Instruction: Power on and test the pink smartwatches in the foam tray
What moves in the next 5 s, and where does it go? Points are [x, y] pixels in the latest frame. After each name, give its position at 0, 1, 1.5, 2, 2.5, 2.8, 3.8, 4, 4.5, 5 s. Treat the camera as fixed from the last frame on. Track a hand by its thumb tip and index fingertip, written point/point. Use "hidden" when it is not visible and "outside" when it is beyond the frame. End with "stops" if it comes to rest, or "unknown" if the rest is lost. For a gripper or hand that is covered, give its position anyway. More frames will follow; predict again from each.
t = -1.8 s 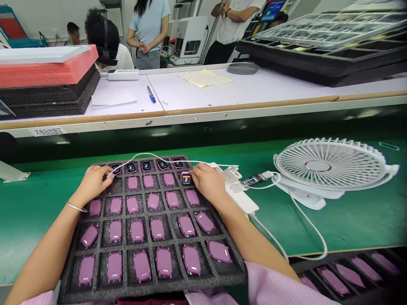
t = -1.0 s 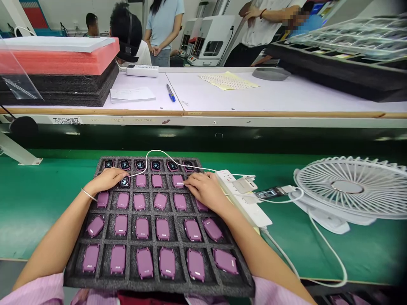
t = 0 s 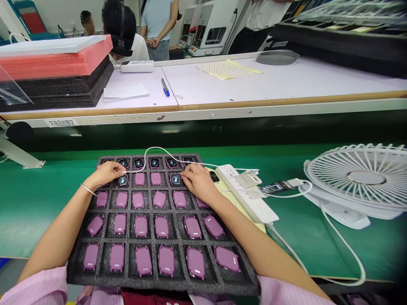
white charging cable: [154, 147] [161, 145] [159, 146] [159, 148] [163, 147] [164, 145] [147, 167] [149, 169] [151, 164] [154, 164]
white charging cable: hidden hidden [209, 191] [208, 193] [208, 191] [210, 190] [209, 189] [208, 188] [176, 169] [208, 200]
left hand: [126, 171]/[124, 173] [141, 174]/[143, 177] [141, 174]/[142, 182] [141, 174]/[144, 179] [141, 172]/[143, 178] [143, 172]/[144, 178] [107, 198]/[107, 198] [105, 205]/[106, 202] [104, 192]/[106, 192] [108, 191]/[108, 196]
right hand: [182, 175]/[178, 176] [184, 173]/[181, 176] [165, 181]/[161, 182] [163, 176]/[159, 177] [163, 176]/[159, 177] [163, 174]/[160, 175] [163, 175]/[161, 177] [164, 175]/[161, 177] [183, 169]/[179, 172] [216, 200]/[211, 202]

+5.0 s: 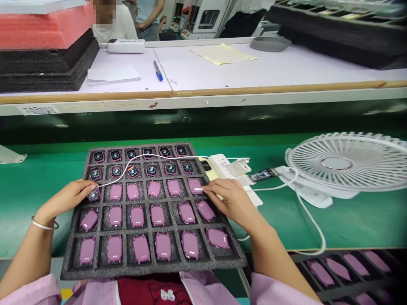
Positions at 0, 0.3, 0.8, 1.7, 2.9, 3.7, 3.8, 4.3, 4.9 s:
white charging cable: [146, 155] [142, 156] [146, 155] [146, 154] [148, 154] [148, 155] [148, 154] [150, 148] [151, 148]
white charging cable: [200, 189] [227, 217] hidden hidden [181, 188] hidden hidden hidden hidden
left hand: [98, 186]/[100, 191] [99, 186]/[101, 192] [98, 186]/[100, 191] [97, 185]/[100, 189] [95, 188]/[102, 187] [118, 198]/[123, 193] [118, 197]/[123, 187] [120, 186]/[120, 194] [119, 187]/[122, 193]
right hand: [207, 189]/[202, 191] [204, 182]/[200, 184] [203, 184]/[197, 183] [204, 181]/[197, 182] [191, 185]/[185, 187] [181, 184]/[178, 186] stops

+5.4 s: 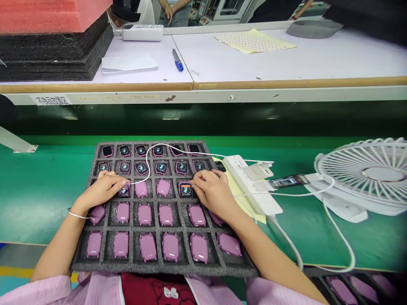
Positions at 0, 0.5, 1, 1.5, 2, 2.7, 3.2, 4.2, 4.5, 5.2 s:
white charging cable: [163, 145] [162, 144] [160, 145] [168, 146] [170, 139] [167, 140] [171, 132] [155, 172] [157, 170] [154, 163]
white charging cable: hidden [184, 178] [167, 188] [223, 201] [225, 201] [222, 198] [216, 183] [250, 247] stops
pink smartwatch: [124, 190] [124, 190] [124, 190] hidden hidden hidden hidden [124, 174] stops
pink smartwatch: [141, 189] [141, 189] [141, 189] [139, 185] [138, 182] [140, 188] [138, 174] stops
pink smartwatch: [163, 187] [163, 187] [167, 194] [167, 190] [165, 189] [165, 189] [161, 174] stops
pink smartwatch: [185, 190] [181, 174] stops
pink smartwatch: [97, 214] [97, 214] [97, 214] hidden hidden hidden hidden [99, 196] stops
pink smartwatch: [216, 219] hidden hidden hidden hidden hidden hidden [209, 196] stops
left hand: [128, 182]/[130, 187] [127, 182]/[129, 187] [127, 183]/[128, 189] [144, 193]/[145, 192] [142, 177]/[142, 180] [141, 179]/[142, 184] [140, 164]/[142, 171] [92, 200]/[97, 203] [96, 200]/[103, 192] [100, 193]/[105, 189]
right hand: [194, 182]/[189, 185] [190, 179]/[187, 181] [174, 187]/[168, 190] [174, 179]/[169, 183] [172, 182]/[169, 185] [173, 180]/[169, 184] [168, 165]/[165, 170] [227, 200]/[219, 198] [229, 197]/[219, 195] [212, 198]/[207, 195]

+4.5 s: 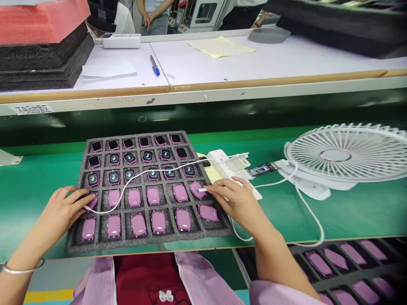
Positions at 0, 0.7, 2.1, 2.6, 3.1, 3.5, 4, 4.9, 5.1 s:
white charging cable: [146, 171] [142, 164] [144, 166] [152, 165] [156, 162] [153, 161] [151, 156] stops
white charging cable: [238, 236] [237, 234] hidden [240, 241] [239, 239] [187, 191] [231, 237] [237, 209] [238, 211]
left hand: [87, 208]/[94, 198] [90, 199]/[96, 195] [93, 195]/[97, 201] [110, 201]/[110, 203] [115, 203]/[113, 201] [115, 202]/[112, 200] [112, 192]/[116, 192] [114, 193]/[118, 197] [113, 187]/[113, 190]
right hand: [213, 190]/[205, 189] [199, 192]/[194, 191] [206, 185]/[202, 185] [206, 187]/[201, 189] [206, 185]/[201, 188] [197, 189]/[192, 192] [189, 189]/[183, 193] [182, 187]/[178, 190] [182, 187]/[178, 191]

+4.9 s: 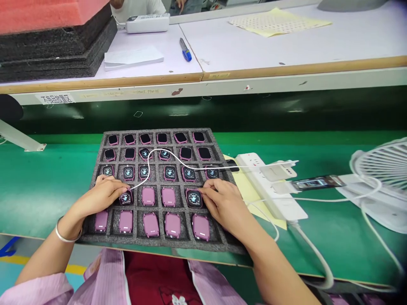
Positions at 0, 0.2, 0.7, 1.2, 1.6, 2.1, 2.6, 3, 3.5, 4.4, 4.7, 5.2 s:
white charging cable: [172, 153] [171, 152] [177, 156] [177, 146] [171, 146] [172, 145] [173, 145] [173, 144] [174, 145] [166, 181] [168, 180] [167, 185]
white charging cable: [275, 227] [276, 229] [279, 230] [280, 234] [251, 223] [249, 216] [245, 213] [243, 211] [252, 223] [246, 229] [246, 232] [281, 284]
pink smartwatch: hidden hidden hidden hidden hidden hidden hidden hidden hidden [233, 224] [233, 226] [239, 238]
left hand: [127, 187]/[131, 192] [127, 182]/[127, 184] [148, 197]/[149, 198] [144, 187]/[145, 190] [145, 186]/[143, 197] [145, 185]/[146, 194] [147, 183]/[149, 192] [147, 184]/[150, 192] [141, 181]/[142, 183] [103, 228]/[102, 211] [95, 219]/[102, 211] [98, 216]/[106, 218]
right hand: [203, 191]/[198, 194] [203, 191]/[197, 194] [203, 190]/[198, 194] [210, 186]/[204, 191] [182, 200]/[176, 206] [180, 187]/[175, 191] [180, 187]/[175, 192] [179, 186]/[176, 193] [185, 182]/[181, 189] [264, 235]/[252, 231] [261, 224]/[241, 223] [250, 239]/[239, 232]

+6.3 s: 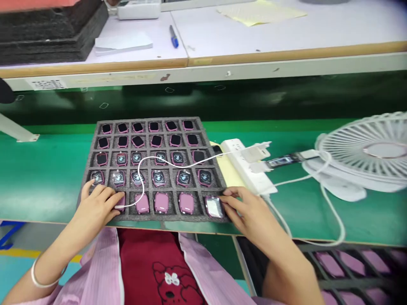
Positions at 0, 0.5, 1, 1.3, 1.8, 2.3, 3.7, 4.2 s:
white charging cable: [162, 160] [165, 154] [165, 154] [161, 153] [167, 156] [164, 156] [166, 150] [165, 150]
white charging cable: hidden [290, 224] [270, 220] [259, 224] [253, 214] [254, 214] [255, 215] [238, 218]
pink smartwatch: [214, 208] [215, 203] [213, 197] stops
left hand: [119, 204]/[125, 197] [114, 200]/[120, 193] [119, 196]/[125, 194] [119, 194]/[125, 196] [121, 194]/[125, 198] [142, 207]/[146, 208] [141, 193]/[146, 196] [140, 193]/[146, 197]
right hand: [224, 201]/[215, 200] [228, 195]/[219, 197] [214, 202]/[206, 205] [205, 205]/[198, 209] [197, 195]/[191, 198] [197, 194]/[191, 197] [197, 195]/[191, 197] [175, 206]/[168, 209]

